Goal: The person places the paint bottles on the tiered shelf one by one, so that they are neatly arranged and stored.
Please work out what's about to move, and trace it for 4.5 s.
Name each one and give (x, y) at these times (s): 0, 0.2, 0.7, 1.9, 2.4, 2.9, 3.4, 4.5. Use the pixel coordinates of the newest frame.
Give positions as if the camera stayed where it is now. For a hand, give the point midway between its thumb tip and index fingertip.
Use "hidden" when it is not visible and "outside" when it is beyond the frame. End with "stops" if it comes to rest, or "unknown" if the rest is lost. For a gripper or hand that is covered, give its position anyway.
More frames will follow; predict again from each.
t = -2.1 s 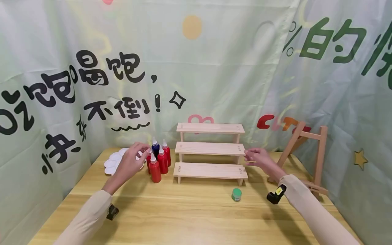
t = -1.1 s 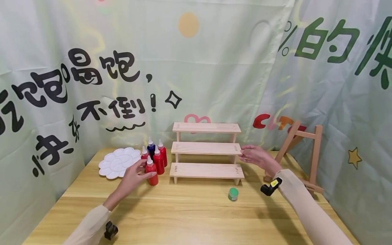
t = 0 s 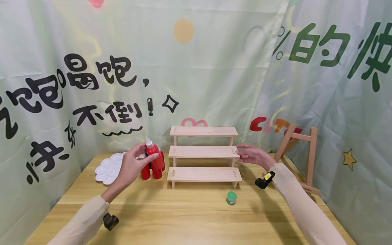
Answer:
red paint bottle: (155, 157) (157, 147) (164, 134) (195, 122) (211, 120) (219, 120) stops
left hand: (158, 150) (159, 140) (167, 125) (200, 113) (216, 110) (224, 112) (225, 112) (216, 114)

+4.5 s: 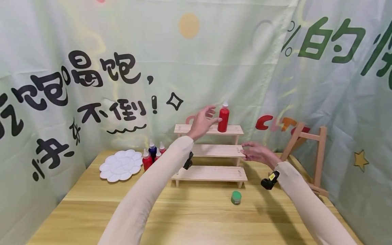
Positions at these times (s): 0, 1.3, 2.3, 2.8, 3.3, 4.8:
red paint bottle: (148, 162) (148, 162) (148, 162) (148, 162) (150, 164) (146, 153)
left hand: (222, 112) (170, 128) (155, 147) (155, 157) (155, 161) (146, 148)

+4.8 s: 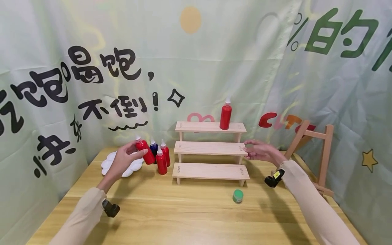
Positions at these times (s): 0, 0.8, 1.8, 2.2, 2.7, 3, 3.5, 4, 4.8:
red paint bottle: (145, 151) (159, 131) (198, 103) (202, 111) (208, 116) (212, 117) stops
left hand: (147, 146) (159, 122) (202, 95) (207, 104) (214, 108) (217, 110) stops

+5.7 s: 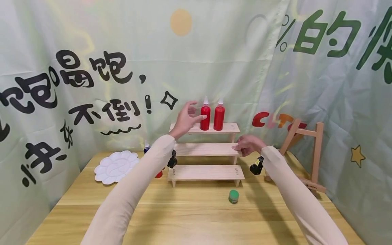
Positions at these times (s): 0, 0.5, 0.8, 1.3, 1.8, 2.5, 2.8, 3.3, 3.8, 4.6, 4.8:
left hand: (205, 108) (189, 111) (177, 114) (159, 119) (149, 125) (145, 135) (148, 142) (154, 151) (156, 154) (160, 163) (159, 163)

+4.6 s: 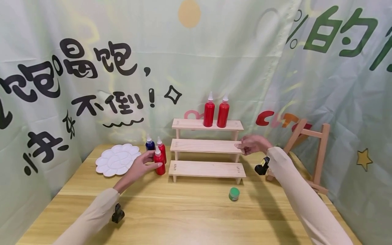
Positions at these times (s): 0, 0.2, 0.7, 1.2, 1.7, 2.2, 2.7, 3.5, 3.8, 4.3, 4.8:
red paint bottle: (159, 163) (160, 164) (159, 165) (157, 159) (159, 144) (165, 135) (169, 124) (179, 113) (185, 111) (191, 113) (192, 113)
left hand: (162, 158) (161, 158) (162, 160) (160, 154) (163, 141) (168, 128) (171, 115) (181, 104) (188, 102) (195, 105) (196, 106)

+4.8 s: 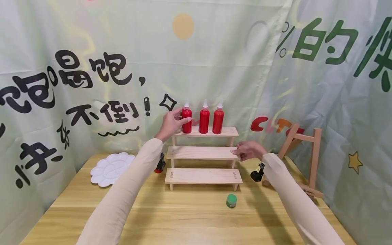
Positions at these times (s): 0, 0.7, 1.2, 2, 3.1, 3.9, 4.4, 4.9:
left hand: (191, 112) (191, 113) (189, 114) (176, 118) (156, 135) (158, 148) stops

